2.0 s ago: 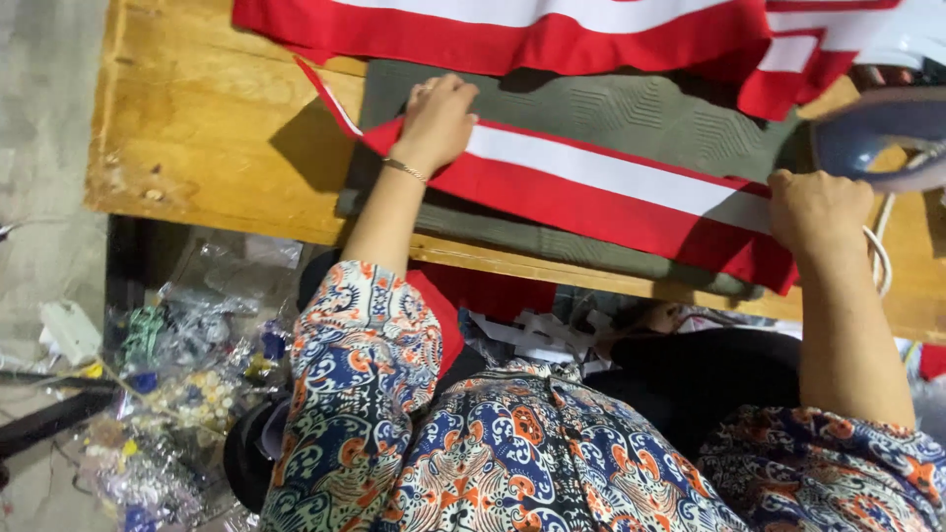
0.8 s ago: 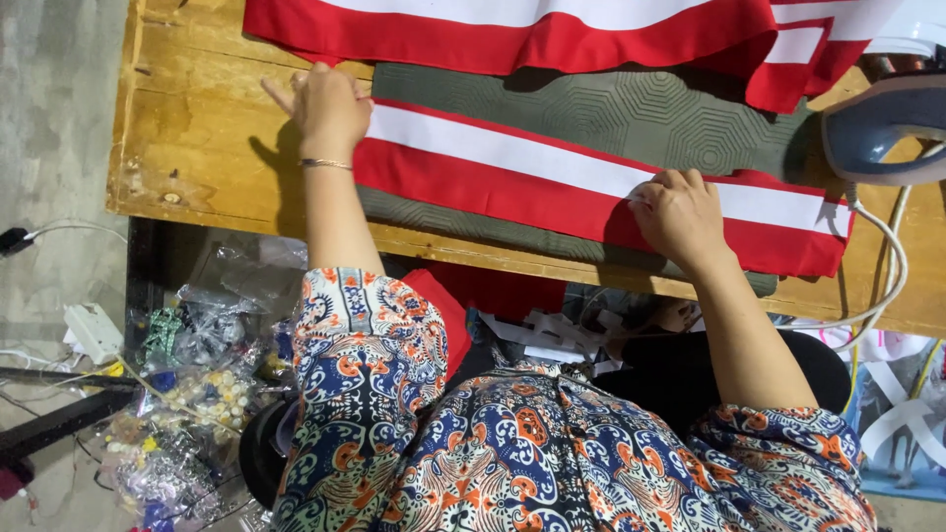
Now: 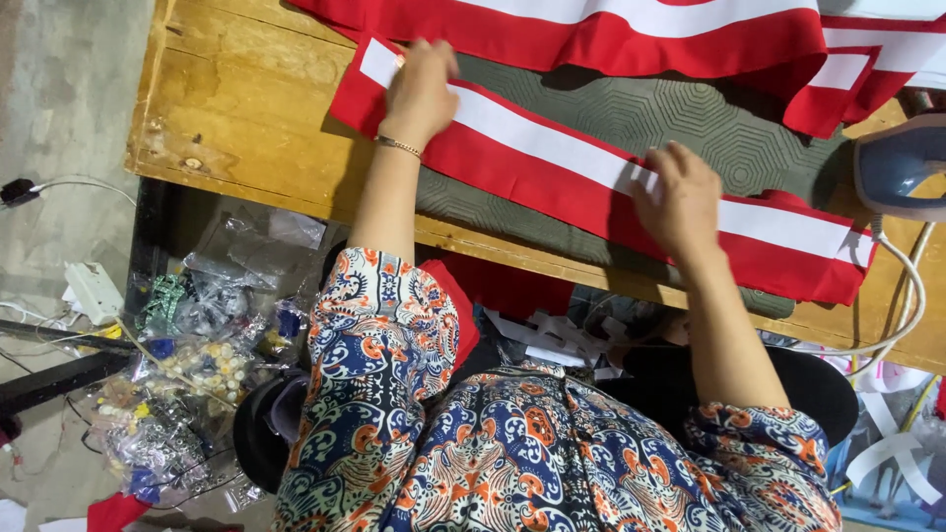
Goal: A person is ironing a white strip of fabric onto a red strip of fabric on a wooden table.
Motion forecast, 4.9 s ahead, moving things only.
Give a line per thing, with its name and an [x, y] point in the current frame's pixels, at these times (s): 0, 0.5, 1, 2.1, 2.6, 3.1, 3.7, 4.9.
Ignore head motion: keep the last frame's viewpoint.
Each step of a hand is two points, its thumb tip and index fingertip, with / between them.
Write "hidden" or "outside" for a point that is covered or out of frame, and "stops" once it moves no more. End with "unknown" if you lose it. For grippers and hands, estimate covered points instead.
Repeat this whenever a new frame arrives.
blue and white electric iron: [905, 167] [905, 167] [905, 167] hidden [596, 170] [521, 149] [494, 124] [490, 107]
red fabric strip with white band: [591, 185] [601, 185] [621, 182] [626, 185] [617, 198] [605, 200] [598, 189] [600, 181]
left hand: [439, 94]/[448, 72] [454, 109]/[486, 91] [499, 128]/[524, 115] [500, 127]/[518, 105] [492, 127]/[497, 108] [404, 88]/[395, 22] [404, 74]/[414, 54] [402, 88]/[415, 67]
right hand: [633, 185]/[648, 150] [678, 208]/[706, 204] [729, 189]/[748, 168] unknown

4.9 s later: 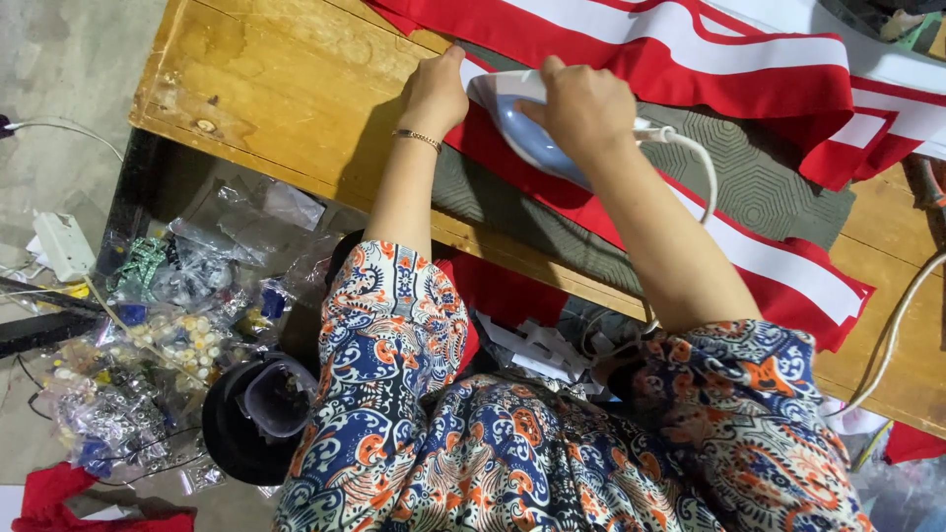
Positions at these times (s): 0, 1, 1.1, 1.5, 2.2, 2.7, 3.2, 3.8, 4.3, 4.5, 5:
blue and white electric iron: [544, 126] [609, 156] [589, 140] [597, 146] [628, 169] [567, 155] [591, 172] [564, 132] [597, 172] [565, 141] [612, 180]
red fabric strip with white band: [628, 210] [641, 213] [638, 212] [640, 219] [641, 221] [627, 217] [635, 227] [649, 211] [647, 234] [654, 218] [644, 238]
left hand: [444, 89]/[460, 69] [446, 90]/[467, 75] [444, 90]/[465, 82] [446, 91]/[468, 74] [447, 86]/[471, 68] [454, 85]/[478, 71] [441, 91]/[448, 49] [442, 87]/[446, 61] [447, 76]/[446, 86] [432, 84]/[437, 93] [444, 83]/[442, 67]
right hand: [518, 108]/[559, 81] [581, 138]/[627, 116] [563, 124]/[602, 102] [571, 131]/[615, 107] [604, 157]/[643, 132] [543, 143]/[584, 120] [559, 159]/[601, 129] [533, 115]/[571, 91] [567, 163]/[615, 137] [535, 124]/[572, 99] [583, 168]/[622, 145]

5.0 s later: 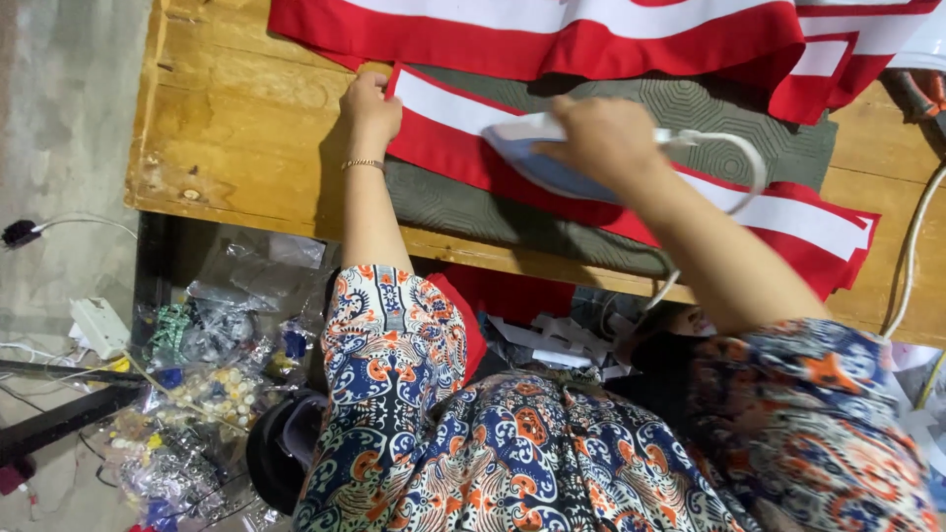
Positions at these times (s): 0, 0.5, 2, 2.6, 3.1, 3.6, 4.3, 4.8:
blue and white electric iron: [562, 154] [532, 128] [559, 151] [652, 136] [771, 89] [706, 105] [535, 120] [572, 103]
red fabric strip with white band: [621, 204] [626, 179] [599, 187] [599, 169] [586, 154] [553, 144] [542, 168] [544, 157]
left hand: [392, 97]/[388, 82] [395, 94]/[404, 78] [431, 94]/[453, 75] [531, 130]/[527, 92] [485, 85]/[486, 91] [472, 121]/[479, 94] [434, 99]/[442, 91] [424, 108]/[441, 105]
right hand: [535, 148]/[568, 117] [504, 122]/[538, 91] [531, 152]/[569, 115] [626, 114]/[669, 89] [766, 60]/[834, 56] [699, 83]/[768, 72] [513, 110]/[550, 83] [546, 75]/[591, 61]

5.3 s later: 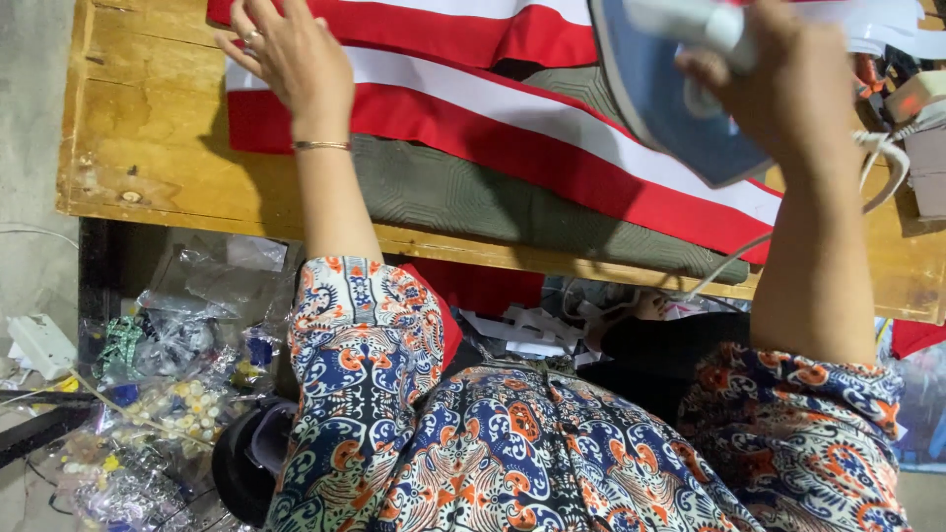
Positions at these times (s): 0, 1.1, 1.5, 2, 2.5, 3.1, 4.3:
blue and white electric iron: [687, 81] [618, 157] [867, 123] [900, 153] stops
red fabric strip with white band: [510, 130] [521, 137] [520, 136] [513, 140] [509, 131] [505, 139] [256, 121]
red fabric strip with white band: [488, 27] [488, 27] [488, 27] [488, 27] [488, 27] [488, 27] [563, 34]
left hand: [323, 27]/outside [408, 110]/[394, 51] [406, 108]/[388, 36] [422, 93]/[409, 66] [301, 58]/[267, 56] [276, 65]/[257, 56] outside
right hand: [678, 81]/[739, 54] [589, 147]/[625, 131] [863, 140]/[903, 121] [874, 171]/[933, 181] [750, 180]/[774, 178] [699, 171]/[710, 160] [752, 156]/[790, 129]

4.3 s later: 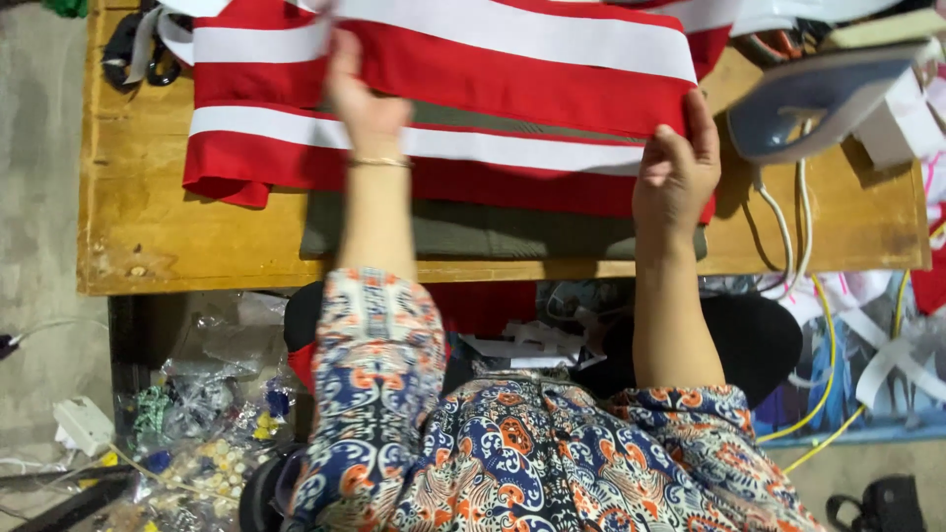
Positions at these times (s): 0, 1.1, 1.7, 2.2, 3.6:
blue and white electric iron: [820, 103] [820, 103] [820, 103] [797, 74] [600, 163]
red fabric strip with white band: [473, 52] [435, 152] [418, 156] stops
left hand: [350, 32]/[351, 19] [307, 132]/[285, 138] [293, 140]/[275, 150] [302, 138]/[264, 154] [316, 129]/[324, 130]
right hand: [663, 128]/[694, 96] [687, 189]/[697, 168] [738, 154]/[785, 172] [798, 60]/[833, 50] [585, 164]/[628, 133]

